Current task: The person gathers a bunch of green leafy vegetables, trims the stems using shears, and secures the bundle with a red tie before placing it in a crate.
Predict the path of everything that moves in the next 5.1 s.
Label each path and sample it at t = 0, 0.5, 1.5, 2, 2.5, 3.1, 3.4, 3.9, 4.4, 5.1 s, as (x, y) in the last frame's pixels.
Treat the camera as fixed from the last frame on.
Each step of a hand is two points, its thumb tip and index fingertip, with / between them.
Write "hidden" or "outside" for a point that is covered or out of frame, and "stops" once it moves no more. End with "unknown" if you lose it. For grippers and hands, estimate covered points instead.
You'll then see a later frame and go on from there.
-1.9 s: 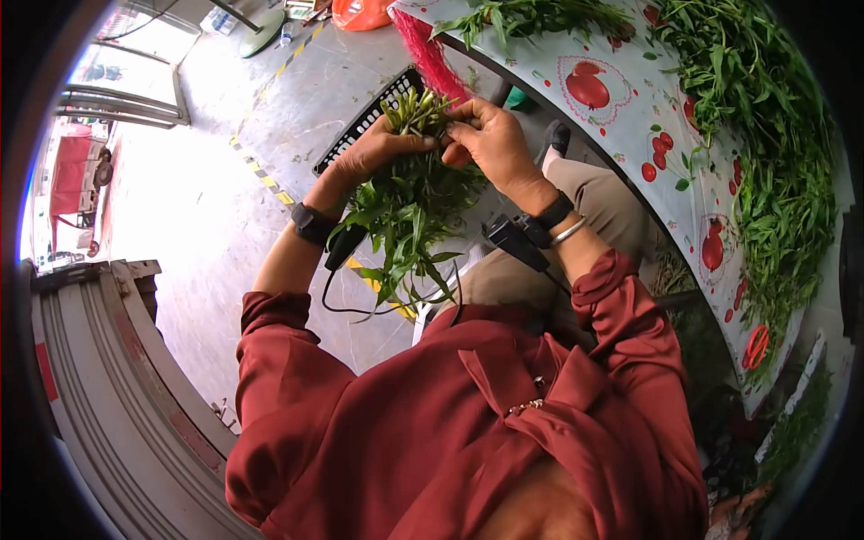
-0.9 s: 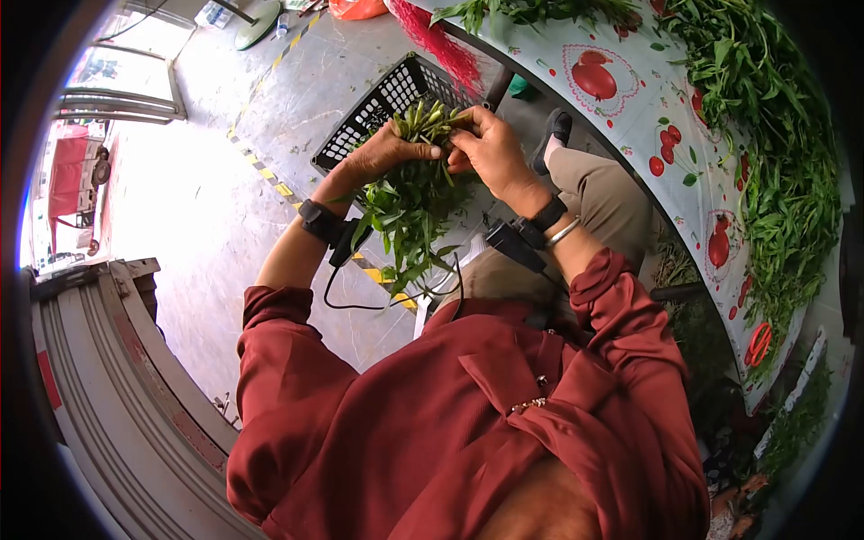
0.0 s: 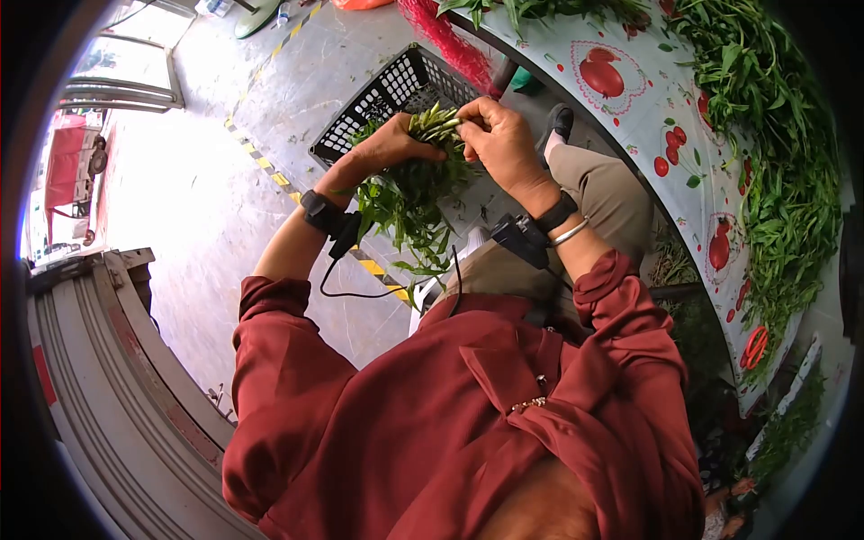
bunch of leafy greens: (414, 186) (416, 187) (420, 186) (430, 186) (435, 182) (433, 184) (440, 173) (445, 180) (449, 178) (452, 165)
left hand: (441, 156)/(444, 143) (439, 155)/(443, 144) (448, 162)/(450, 149) (465, 157)/(471, 130) (469, 147)/(473, 127) (470, 144)/(467, 130) (464, 136)/(469, 123) (471, 153)/(472, 139) (480, 148)/(487, 121) (469, 127)/(474, 113)
right hand: (460, 124)/(459, 122) (467, 121)/(468, 119) (469, 125)/(464, 119) (447, 107)/(445, 85) (450, 104)/(440, 83) (434, 117)/(433, 87) (480, 72)/(459, 57) (469, 72)/(444, 82) (483, 64)/(453, 83) (473, 100)/(466, 84)

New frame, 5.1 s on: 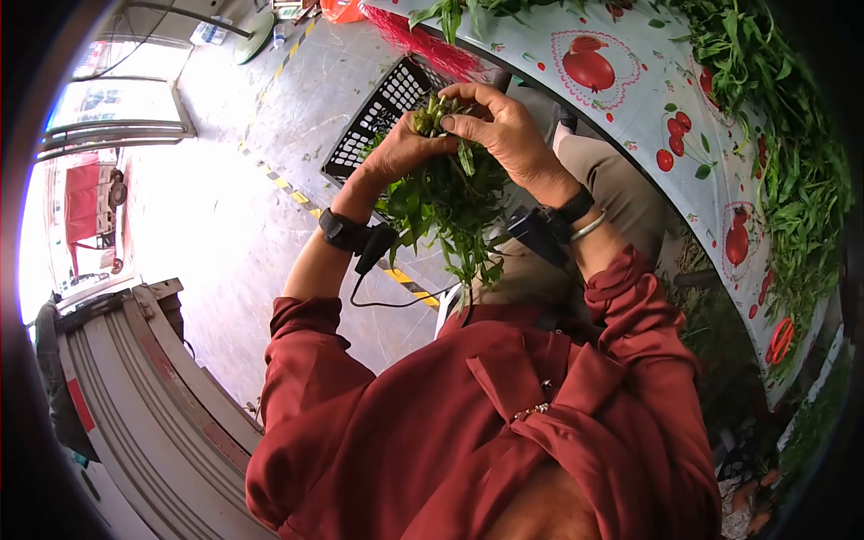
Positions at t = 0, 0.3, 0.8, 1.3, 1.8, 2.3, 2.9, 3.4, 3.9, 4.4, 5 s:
bunch of leafy greens: (443, 185) (438, 186) (438, 155) (450, 149) (443, 166) (457, 163) (453, 165) (447, 167) (454, 166) (436, 164) (423, 173)
left hand: (457, 142)/(462, 126) (458, 147)/(464, 131) (448, 109)/(451, 110) (453, 97)/(461, 106) (457, 152)/(458, 98) (473, 129)/(474, 121) (464, 127)/(461, 114) (460, 130)/(455, 115) (472, 132)/(467, 99) (442, 136)/(437, 122) (428, 149)/(421, 140)
right hand: (450, 119)/(443, 100) (448, 125)/(447, 107) (420, 180)/(434, 96) (439, 159)/(447, 103) (433, 176)/(427, 144) (440, 176)/(439, 142) (444, 180)/(441, 129) (477, 112)/(472, 104) (481, 120)/(479, 114) (535, 52)/(537, 56) outside

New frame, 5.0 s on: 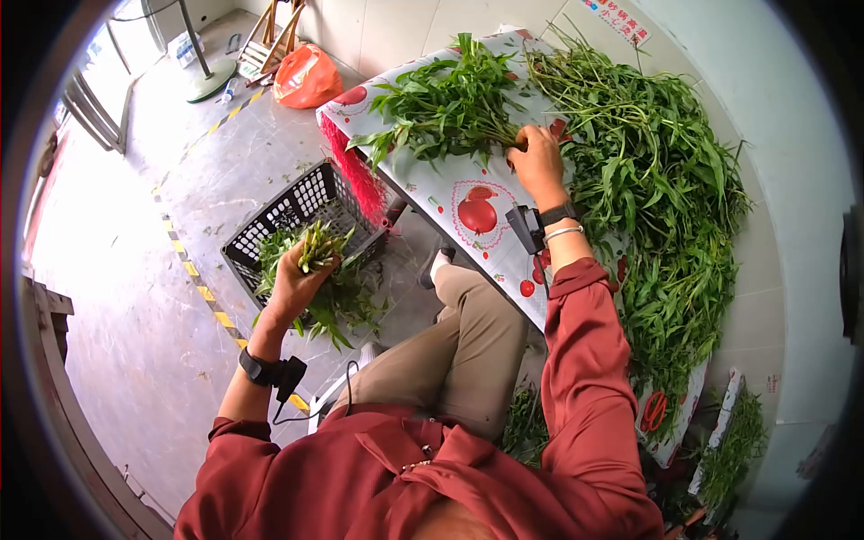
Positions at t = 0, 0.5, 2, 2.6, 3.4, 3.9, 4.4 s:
bunch of leafy greens: (328, 281) (331, 284) (403, 232) (397, 228) (394, 226) (350, 237) (348, 252)
handful of loose leafy greens: (445, 119) (453, 122) (455, 157) (436, 168) (448, 164) (464, 148) (466, 166)
left hand: (336, 261)/(332, 252) (341, 261)/(336, 250) (459, 219)/(463, 188) (463, 233)/(453, 216) (437, 239)/(443, 208) (360, 202)/(353, 182) (350, 208)/(349, 196)
right hand: (514, 148)/(521, 138) (517, 142)/(520, 130) (468, 218)/(462, 207) (490, 226)/(485, 211) (488, 166)/(477, 142) (504, 156)/(502, 131) (458, 194)/(451, 188)

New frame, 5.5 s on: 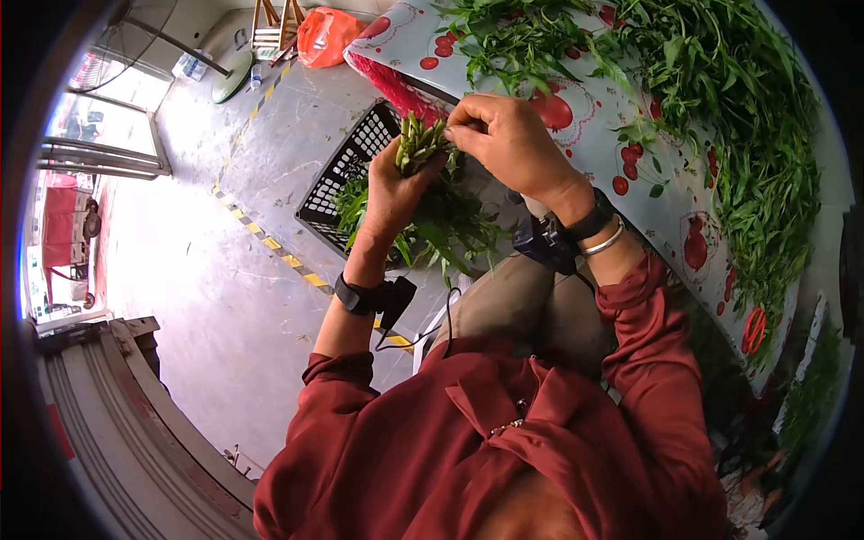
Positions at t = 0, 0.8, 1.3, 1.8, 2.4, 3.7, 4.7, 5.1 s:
single leafy green stalk: hidden hidden hidden hidden hidden (538, 44) (635, 76) (583, 71)
left hand: (444, 159)/(437, 140) (442, 156)/(440, 142) (449, 162)/(449, 144) (450, 167)/(450, 148) (447, 162)/(446, 144) (422, 161)/(418, 149) (433, 143)/(429, 134) (442, 142)/(439, 134)
right hand: (457, 132)/(459, 127) (454, 137)/(457, 127) (458, 150)/(454, 134) (465, 147)/(461, 139) (462, 157)/(457, 146) (547, 31)/(547, 16) (631, 30)/(626, 32) (568, 63)/(554, 41)

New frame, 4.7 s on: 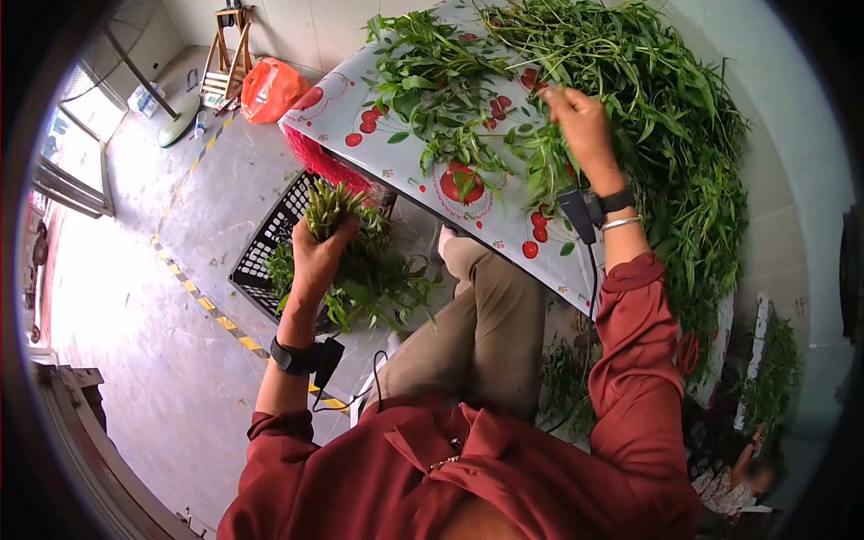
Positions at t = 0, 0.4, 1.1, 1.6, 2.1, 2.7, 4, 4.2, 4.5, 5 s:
bunch of leafy greens: (355, 263) (365, 260) (361, 258) (351, 247) (351, 256) (345, 259) (394, 277) stops
single leafy green stalk: (548, 142) (496, 142) (501, 142) (421, 225) (404, 253) (434, 191) (455, 230) (459, 228) (454, 230) (443, 231)
left hand: (354, 221)/(351, 212) (363, 220)/(360, 212) (355, 214)/(352, 208) (335, 185)/(347, 179) (354, 208)/(353, 191) (351, 229)/(347, 210) (399, 254)/(398, 232) (402, 262)/(403, 236) (401, 255)/(399, 231) (400, 251)/(399, 229)
right hand: (546, 97)/(542, 99) (483, 136)/(472, 114) (493, 139)/(489, 133) (420, 232)/(400, 222) (402, 254)/(377, 247) (391, 196)/(384, 190) (429, 225)/(424, 215) (428, 225)/(423, 217) (428, 223)/(421, 220) (419, 224)/(413, 216)

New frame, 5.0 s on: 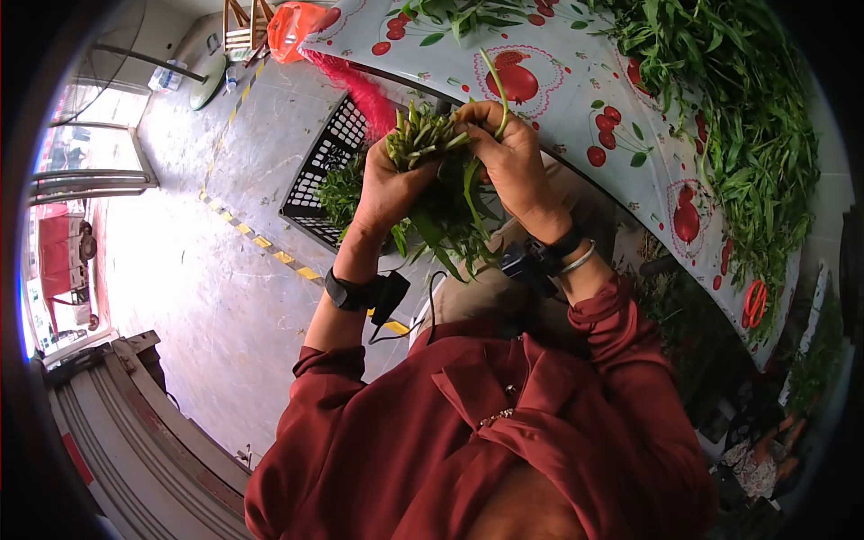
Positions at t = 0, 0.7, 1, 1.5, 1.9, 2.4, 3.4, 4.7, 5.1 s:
bunch of leafy greens: (436, 192) (428, 194) (413, 191) (413, 191) (379, 212) (382, 200) (391, 193) (376, 200) (369, 203)
single leafy green stalk: (495, 138) (490, 142) (467, 151) (539, 216) (590, 271) (590, 271) (533, 234) hidden hidden
left hand: (443, 159)/(440, 135) (441, 166)/(441, 144) (418, 154)/(421, 138) (416, 163)/(415, 145) (345, 155)/(356, 148) (319, 143)/(339, 154) (367, 149)/(367, 153) (359, 167)/(357, 166) (364, 174)/(360, 165)
right hand: (461, 127)/(454, 118) (452, 138)/(442, 130) (446, 149)/(445, 133) (434, 172)/(420, 152) (414, 198)/(412, 155) (521, 239)/(524, 223) (543, 227)/(547, 222) (556, 14)/(559, 9) (539, 5)/(547, 4)

